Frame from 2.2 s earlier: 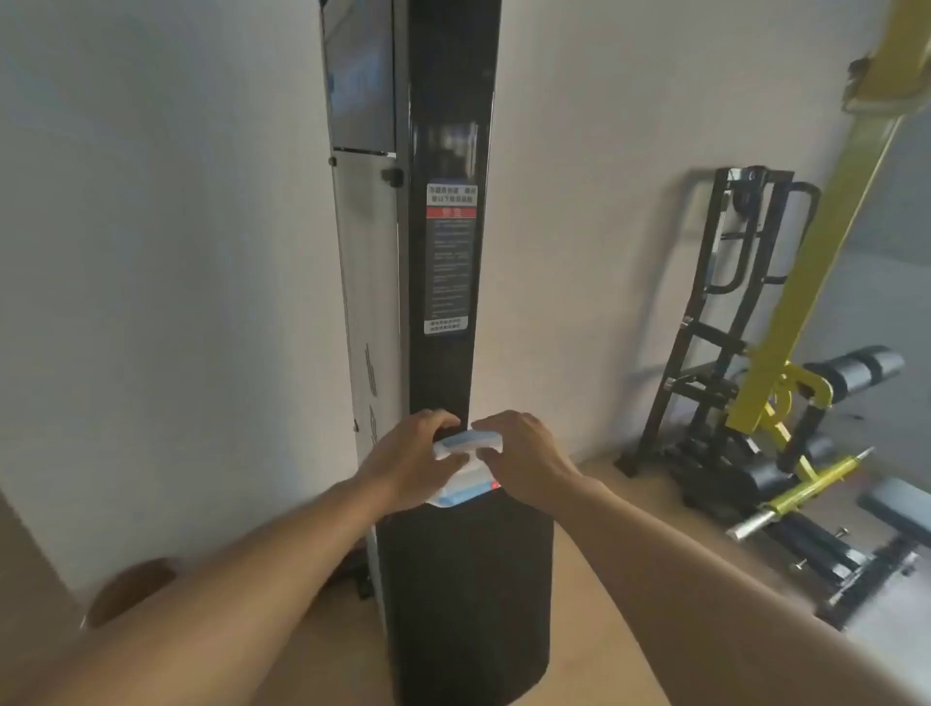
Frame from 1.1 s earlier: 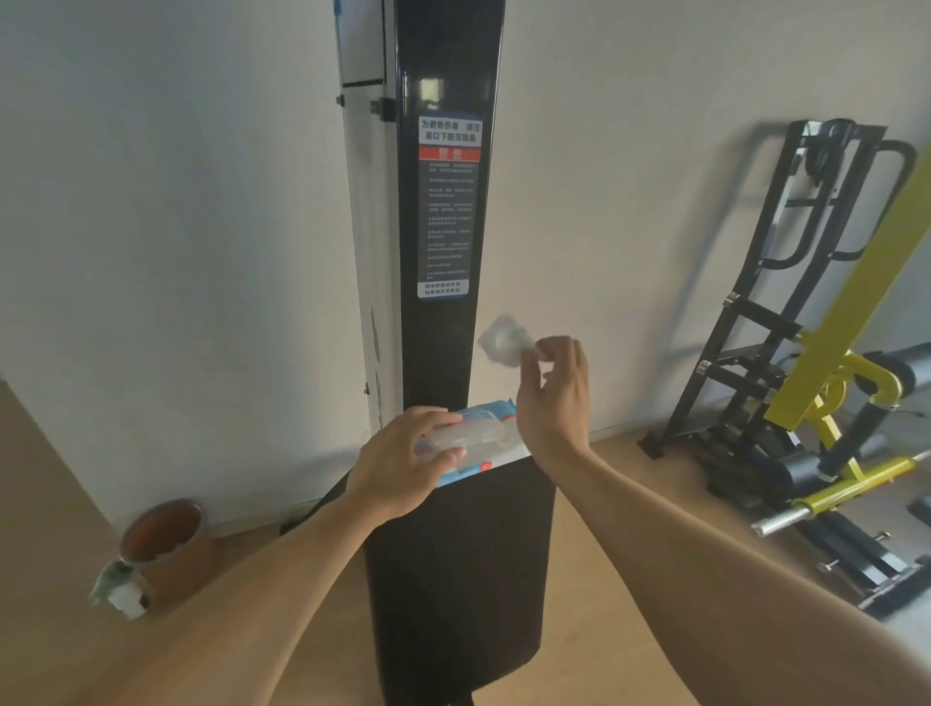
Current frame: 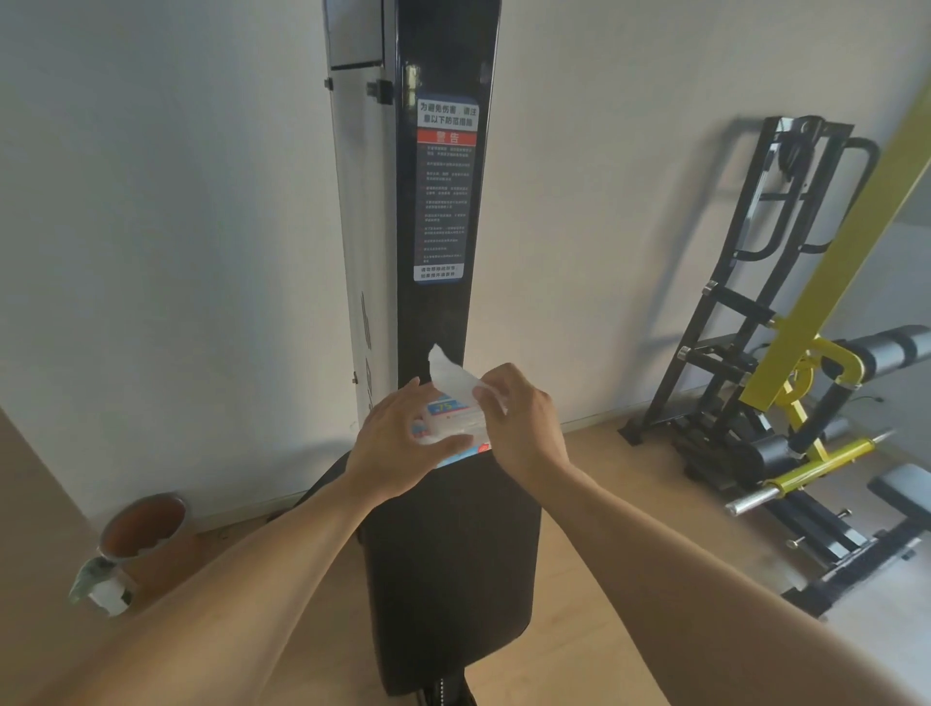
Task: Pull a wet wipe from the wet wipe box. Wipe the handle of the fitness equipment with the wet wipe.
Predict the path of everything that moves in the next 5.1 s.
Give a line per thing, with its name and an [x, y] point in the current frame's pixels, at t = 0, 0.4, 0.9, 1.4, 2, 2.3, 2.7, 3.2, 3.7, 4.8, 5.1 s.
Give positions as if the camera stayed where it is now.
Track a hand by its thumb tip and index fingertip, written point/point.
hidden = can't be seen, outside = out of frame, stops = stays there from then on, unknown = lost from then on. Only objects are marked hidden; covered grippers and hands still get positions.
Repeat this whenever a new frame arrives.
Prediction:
white wet wipe: [454, 378] [514, 361] [802, 481] outside [903, 417] [858, 393] [841, 408] [821, 430] [847, 411] [833, 413] [835, 408]
blue and white wet wipe pack: [454, 428] [477, 429] [477, 429] hidden hidden hidden hidden hidden hidden hidden hidden
left hand: [475, 429]/[448, 390] [505, 354]/[496, 348] [790, 462]/[764, 473] outside [857, 402]/[835, 387] [835, 374]/[836, 375] [868, 381]/[849, 378] [858, 390]/[862, 376] [852, 375]/[883, 371] [859, 383]/[859, 352] [859, 379]/[854, 351]
right hand: [483, 385]/[481, 385] [533, 378]/[521, 385] [856, 458]/[823, 476] outside [912, 403]/[887, 416] [858, 399]/[855, 383] [834, 415]/[822, 399] [827, 434]/[815, 410] [858, 406]/[847, 387] [821, 409]/[823, 394] [828, 402]/[840, 379]

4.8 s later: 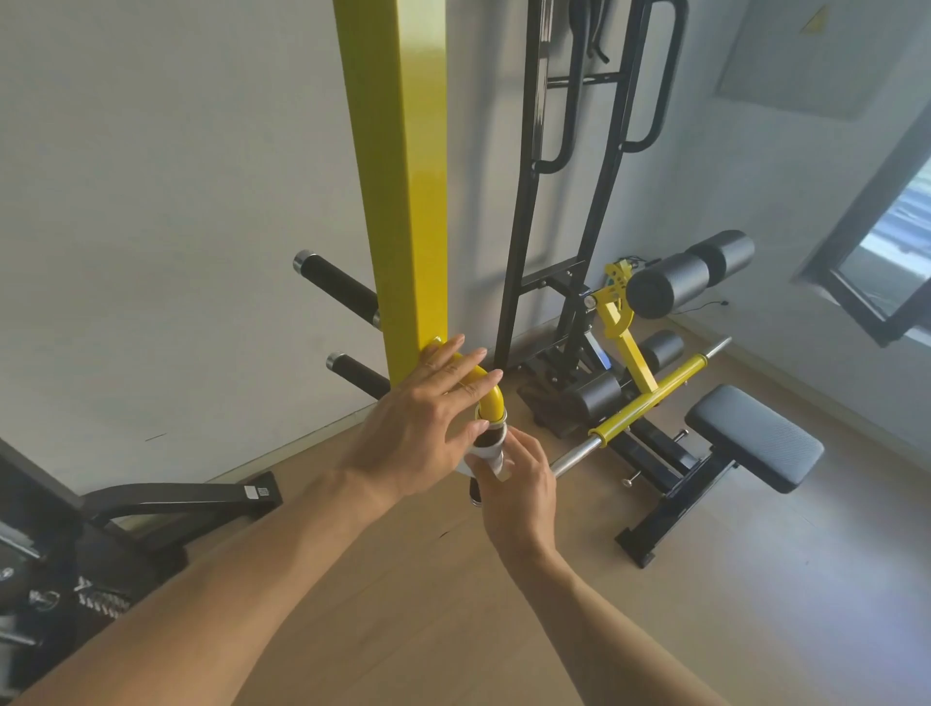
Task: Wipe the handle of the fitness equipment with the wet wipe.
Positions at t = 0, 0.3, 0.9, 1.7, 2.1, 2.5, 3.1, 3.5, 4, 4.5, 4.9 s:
white wet wipe: [489, 456] [486, 451] [477, 456] [495, 439] [498, 428] [504, 430] [490, 471] [445, 459] [357, 372] [339, 354] [361, 378]
left hand: [489, 422]/[496, 362] [491, 414]/[494, 359] [477, 395]/[496, 352] [482, 395]/[505, 345] [482, 395]/[505, 344] [489, 396]/[509, 343] [494, 391]/[508, 341] [486, 366]/[494, 334] [339, 375]/[354, 349] [335, 354]/[348, 347] [342, 354]/[352, 347]
right hand: [472, 453]/[478, 425] [478, 442]/[497, 399] [478, 452]/[483, 450] [493, 431]/[508, 402] [489, 420]/[503, 389] [510, 430]/[520, 398] [496, 457]/[498, 429] [452, 426]/[438, 435] [366, 361]/[371, 360] [326, 376]/[331, 369] [375, 371]/[385, 374]

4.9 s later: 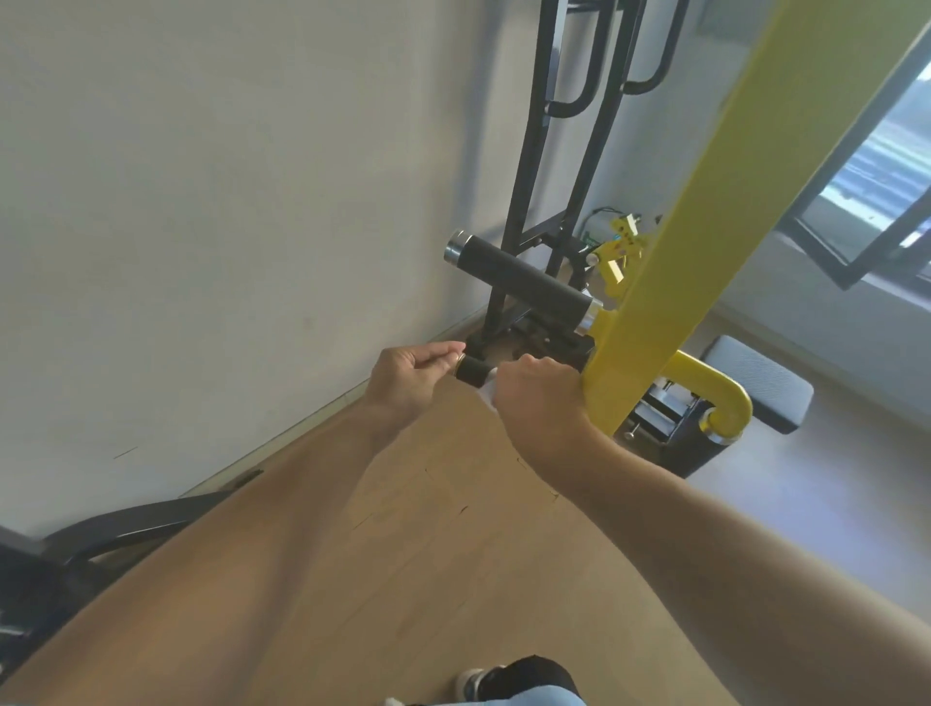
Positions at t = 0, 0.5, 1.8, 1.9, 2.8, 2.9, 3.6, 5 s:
white wet wipe: [489, 387] hidden [470, 345] [507, 291] [461, 283] [465, 303] [490, 276] hidden
left hand: [454, 358]/[461, 348] [458, 356]/[463, 347] [427, 314]/[447, 301] [422, 263]/[446, 261] [469, 229]/[485, 270] [468, 237]/[486, 258] [469, 239]/[474, 237] [454, 228]/[475, 227]
right hand: [510, 379]/[517, 379] [518, 401]/[530, 387] [472, 340]/[465, 324] [492, 281]/[487, 265] [482, 283]/[482, 273] [493, 297]/[477, 281] [527, 258]/[513, 229] [463, 267]/[471, 235]

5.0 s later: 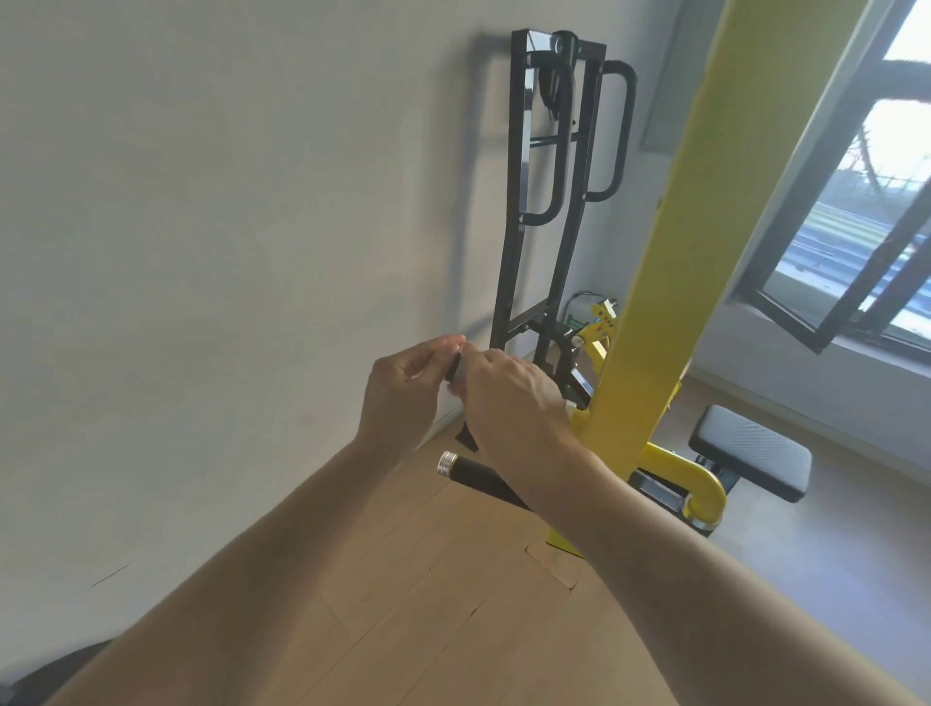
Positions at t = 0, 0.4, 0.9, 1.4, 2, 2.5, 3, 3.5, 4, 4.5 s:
white wet wipe: hidden hidden [487, 398] [489, 411] [494, 400] [463, 379] [495, 390] [463, 388] [470, 386] [467, 374]
left hand: [450, 346]/[467, 343] [455, 344]/[467, 339] [431, 347]/[443, 354] [464, 391]/[482, 393] [473, 374]/[466, 392] [448, 347]/[459, 343] [453, 349]/[461, 343] [446, 349]/[452, 341] [450, 352]/[456, 344] [455, 348]/[468, 342]
right hand: [459, 378]/[464, 349] [483, 394]/[492, 359] [481, 362]/[484, 341] [491, 385]/[480, 350] [507, 346]/[484, 318] [476, 379]/[477, 361] [516, 403]/[507, 360] [450, 428]/[464, 348] [480, 400]/[479, 358] [484, 388]/[505, 382]

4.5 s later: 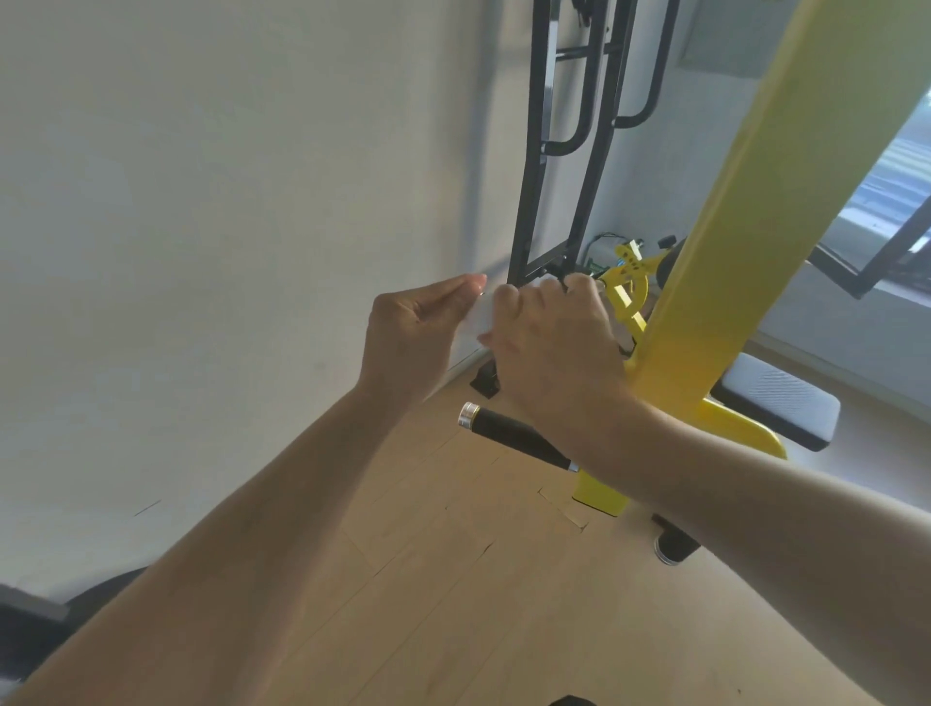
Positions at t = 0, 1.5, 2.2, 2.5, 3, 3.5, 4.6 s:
white wet wipe: [489, 313] [576, 357] outside hidden hidden hidden hidden
left hand: [475, 282]/[490, 275] [473, 284]/[468, 274] outside unknown
right hand: [507, 329]/[530, 322] [598, 396]/[595, 327] outside unknown

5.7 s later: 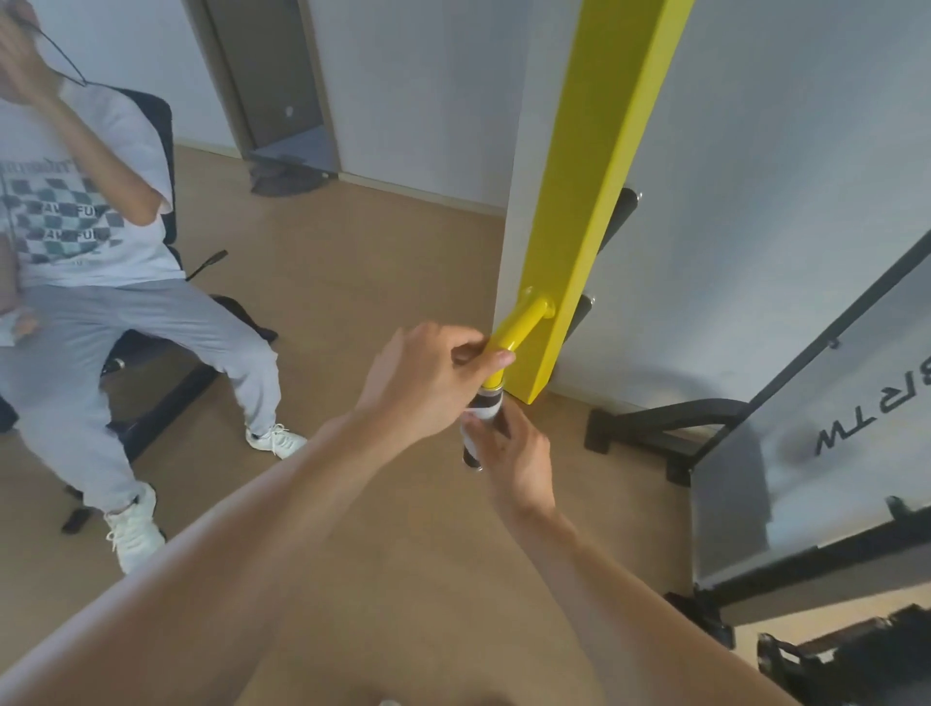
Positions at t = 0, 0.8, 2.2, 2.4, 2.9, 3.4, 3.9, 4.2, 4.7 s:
white wet wipe: [477, 425] [471, 456] [482, 438] [475, 417] [492, 394] [489, 430] [486, 456] [491, 444] [488, 436]
left hand: [508, 345]/[492, 361] [499, 336]/[490, 352] [477, 478]/[433, 419] [494, 473]/[465, 408] [481, 429]/[491, 373] [489, 465]/[500, 413] [481, 487]/[501, 444] [491, 473]/[508, 429] [492, 474]/[486, 410]
right hand: [466, 416]/[473, 426] [462, 441]/[470, 459] [503, 420]/[495, 415] [496, 406]/[497, 394] [501, 399]/[494, 429] [492, 437]/[498, 463] [489, 466]/[489, 482] [488, 452]/[500, 477] [498, 436]/[500, 459]

